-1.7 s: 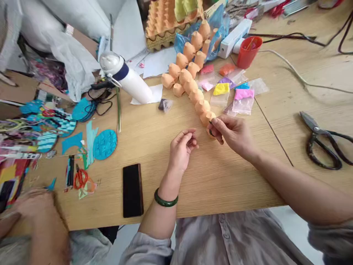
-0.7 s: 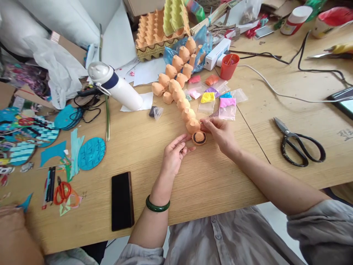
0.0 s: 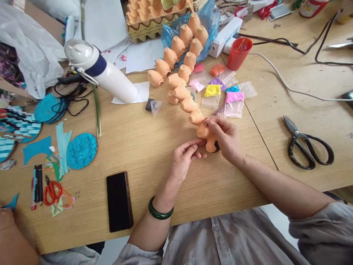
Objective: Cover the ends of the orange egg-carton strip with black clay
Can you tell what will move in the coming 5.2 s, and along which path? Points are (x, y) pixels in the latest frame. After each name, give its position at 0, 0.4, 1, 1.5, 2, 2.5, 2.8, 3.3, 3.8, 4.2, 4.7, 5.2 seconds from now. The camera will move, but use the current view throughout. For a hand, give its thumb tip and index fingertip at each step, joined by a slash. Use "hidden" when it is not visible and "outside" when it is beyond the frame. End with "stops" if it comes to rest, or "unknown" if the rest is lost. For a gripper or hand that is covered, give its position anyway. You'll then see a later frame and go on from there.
orange egg-carton strip: (190, 107) (194, 105) (191, 113) (180, 100) (154, 97) (161, 93) (153, 99) (143, 101) (137, 110) (137, 117) (136, 123) (139, 123)
black clay piece: (217, 145) (215, 147) (212, 154) (198, 148) (193, 141) (193, 139) (195, 139) (195, 140) (201, 140) (200, 143) stops
left hand: (202, 144)/(203, 140) (201, 144)/(202, 142) (207, 146)/(204, 148) (201, 144)/(197, 142) (193, 139)/(190, 139) (194, 139)/(191, 140) (195, 139)/(191, 139) (194, 139)/(191, 137) (195, 141)/(191, 140) (196, 141)/(193, 138) (194, 140)/(193, 139) (199, 141)/(196, 140)
right hand: (207, 119)/(206, 126) (216, 113)/(215, 120) (212, 121)/(210, 130) (213, 114)/(212, 123) (194, 140)/(192, 140) (192, 138)/(194, 139) (195, 134)/(195, 138) (195, 133)/(198, 141) (199, 134)/(201, 143) (196, 138)/(197, 145) stops

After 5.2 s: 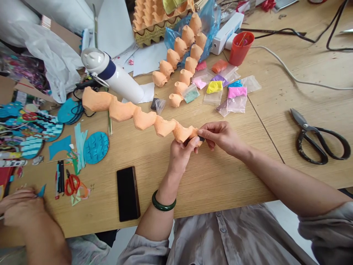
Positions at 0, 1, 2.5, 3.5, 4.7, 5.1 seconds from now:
orange egg-carton strip: (144, 119) (149, 92) (141, 119) (146, 108) (154, 98) (149, 94)
black clay piece: (201, 138) (199, 132) (200, 135) (192, 137) (196, 133) (200, 132)
left hand: (200, 136)/(198, 136) (194, 136)/(192, 132) (199, 135)/(194, 136) (202, 138)/(192, 128) (203, 138)/(196, 132) (195, 134)/(193, 134)
right hand: (194, 132)/(198, 140) (198, 125)/(203, 133) (196, 129)/(201, 137) (192, 132)/(197, 141) (194, 126)/(201, 137) (198, 124)/(202, 133)

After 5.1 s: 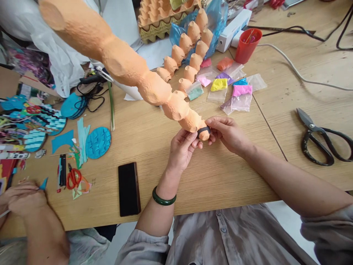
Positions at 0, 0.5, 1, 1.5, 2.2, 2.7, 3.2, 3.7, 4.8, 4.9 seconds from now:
orange egg-carton strip: (154, 88) (144, 113) (144, 130) (154, 98) (165, 122) (156, 121) (149, 123) (149, 117) (176, 116) (177, 114)
left hand: (200, 131)/(196, 131) (203, 133)/(198, 132) (207, 135)/(197, 132) (197, 128)/(194, 131) (196, 127)/(194, 132) (203, 136)/(201, 133) (204, 136)/(199, 136) (204, 137)/(201, 131) (192, 127)/(186, 131) (182, 123)/(183, 127)
right hand: (202, 121)/(206, 131) (200, 123)/(203, 133) (195, 131)/(199, 139) (202, 124)/(204, 134) (202, 125)/(202, 136) (204, 117)/(208, 130) (202, 115)/(204, 132) (202, 119)/(205, 133) (208, 119)/(214, 131) (208, 119)/(210, 127)

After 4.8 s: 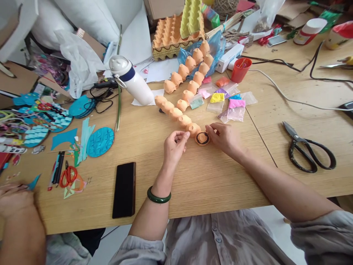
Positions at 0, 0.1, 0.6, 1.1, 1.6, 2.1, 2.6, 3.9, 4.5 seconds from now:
orange egg-carton strip: (181, 117) (182, 115) (182, 115) (182, 115) (182, 115) (182, 115) (182, 115) (169, 106) (164, 111)
black clay piece: (202, 138) (203, 137) (191, 140) (198, 135) (198, 134) (197, 134) (203, 132) (200, 131) (196, 131)
left hand: (192, 130)/(186, 135) (184, 125)/(184, 131) (164, 127)/(192, 115) (197, 133)/(195, 128) (197, 132)/(195, 131) (197, 132)/(195, 133) (183, 132)/(183, 129) (201, 133)/(198, 137) (198, 132)/(196, 139)
right hand: (206, 126)/(211, 136) (207, 125)/(209, 133) (190, 147)/(195, 141) (199, 136)/(197, 135) (198, 136)/(197, 135) (197, 137)/(196, 136) (204, 124)/(201, 128) (206, 129)/(203, 128) (201, 134)/(197, 128)

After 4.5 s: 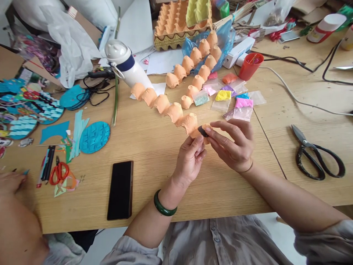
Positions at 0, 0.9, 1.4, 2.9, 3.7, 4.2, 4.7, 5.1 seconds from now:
orange egg-carton strip: (168, 108) (159, 107) (152, 113) (206, 98) stops
black clay piece: (202, 132) (202, 131) (196, 128) (209, 138) stops
left hand: (205, 134)/(201, 140) (206, 135)/(201, 138) (200, 131)/(196, 136) (212, 141)/(205, 146) (207, 135)/(201, 146) (214, 142)/(203, 147) (214, 144)/(199, 149) (214, 145)/(197, 149)
right hand: (207, 135)/(204, 129) (210, 134)/(210, 135) (211, 139)/(198, 132) (211, 125)/(203, 135) (208, 126)/(201, 134) (208, 125)/(203, 139) stops

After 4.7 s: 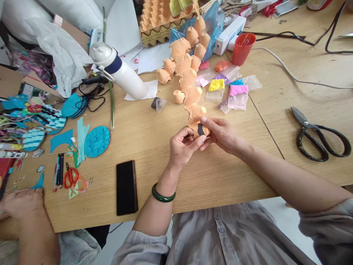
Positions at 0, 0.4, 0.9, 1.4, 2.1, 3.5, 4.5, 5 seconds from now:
orange egg-carton strip: (190, 88) (191, 88) (198, 79) (214, 91) (218, 90) (222, 91) (215, 92) (210, 93)
left hand: (207, 135)/(194, 142) (208, 136)/(193, 142) (209, 143)/(195, 140) (211, 144)/(201, 135) (204, 135)/(196, 138) (213, 141)/(194, 133) (206, 134)/(200, 139) (203, 135)/(197, 145)
right hand: (200, 117)/(199, 131) (200, 117)/(199, 132) (201, 117)/(198, 115) (208, 105)/(206, 109) (210, 105)/(208, 108) (206, 109)/(208, 108) (208, 105)/(208, 109) (208, 107)/(206, 112)

